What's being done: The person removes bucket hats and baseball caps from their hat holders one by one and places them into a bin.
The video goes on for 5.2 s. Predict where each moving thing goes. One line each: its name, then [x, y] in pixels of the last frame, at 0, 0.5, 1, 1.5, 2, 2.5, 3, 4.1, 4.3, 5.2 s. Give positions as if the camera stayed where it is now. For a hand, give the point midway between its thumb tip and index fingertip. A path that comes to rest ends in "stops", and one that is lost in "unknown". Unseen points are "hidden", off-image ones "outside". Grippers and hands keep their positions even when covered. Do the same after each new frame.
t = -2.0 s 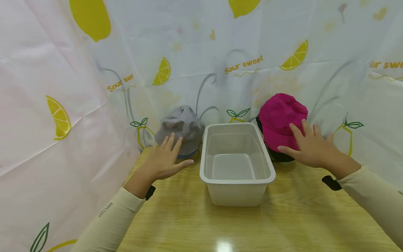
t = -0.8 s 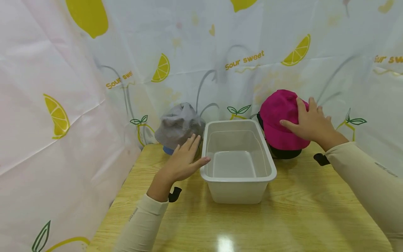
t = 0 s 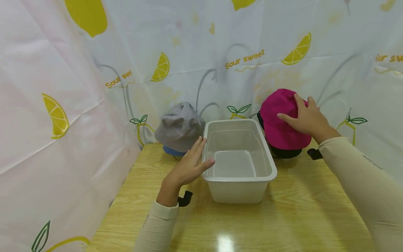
magenta baseball cap: [283, 118] [283, 118] [283, 118] [283, 117] [283, 111] [282, 104] [277, 97] [251, 103] [247, 106] [233, 119]
left hand: [206, 148] [211, 153] stops
right hand: [285, 104] [281, 102] [281, 103] [284, 105] [287, 98] [289, 89] [285, 81] [255, 85] [251, 89] [235, 104]

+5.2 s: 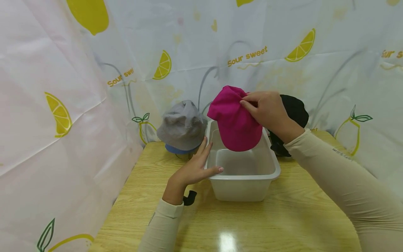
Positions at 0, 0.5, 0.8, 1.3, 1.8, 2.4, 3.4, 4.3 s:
magenta baseball cap: [236, 118] [232, 127] [234, 131] [235, 139] [236, 149] [235, 151] [234, 153] [233, 156]
right hand: [237, 102] [232, 112] [233, 116] [232, 124] [233, 134] [233, 137] [232, 141] [226, 139]

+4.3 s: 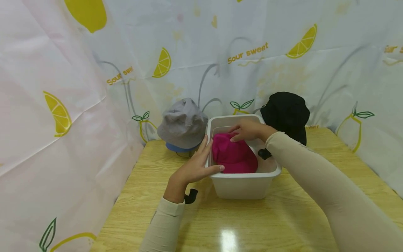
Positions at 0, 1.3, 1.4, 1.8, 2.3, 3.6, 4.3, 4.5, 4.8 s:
right hand: [226, 137] [216, 155] unknown

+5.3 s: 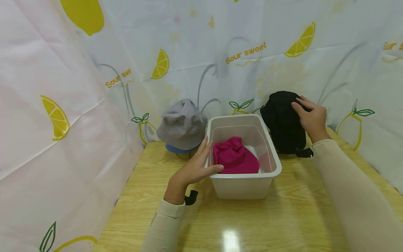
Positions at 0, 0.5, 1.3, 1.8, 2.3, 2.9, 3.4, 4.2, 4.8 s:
black baseball cap: [284, 122] [284, 122] [283, 122] [284, 114] [278, 103] [264, 103] [252, 110] [238, 117] [238, 131]
right hand: [293, 100] [293, 99] [292, 100] [294, 88] [290, 71] [274, 68] [258, 74] [244, 83] [241, 101]

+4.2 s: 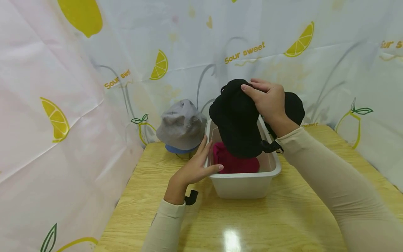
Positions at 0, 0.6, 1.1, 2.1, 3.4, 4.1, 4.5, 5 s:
black baseball cap: [237, 118] [238, 132] [237, 139] [234, 148] [234, 150] stops
right hand: [243, 83] [240, 101] [237, 111] [228, 129] [220, 132] [216, 145] unknown

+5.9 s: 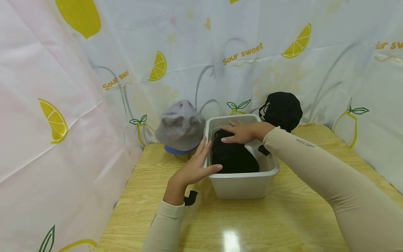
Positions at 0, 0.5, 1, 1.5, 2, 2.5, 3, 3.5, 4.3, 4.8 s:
black baseball cap: [281, 111] [281, 111] [281, 111] [281, 111] [281, 111] [281, 111] [281, 111] [282, 114] [288, 113] [293, 103]

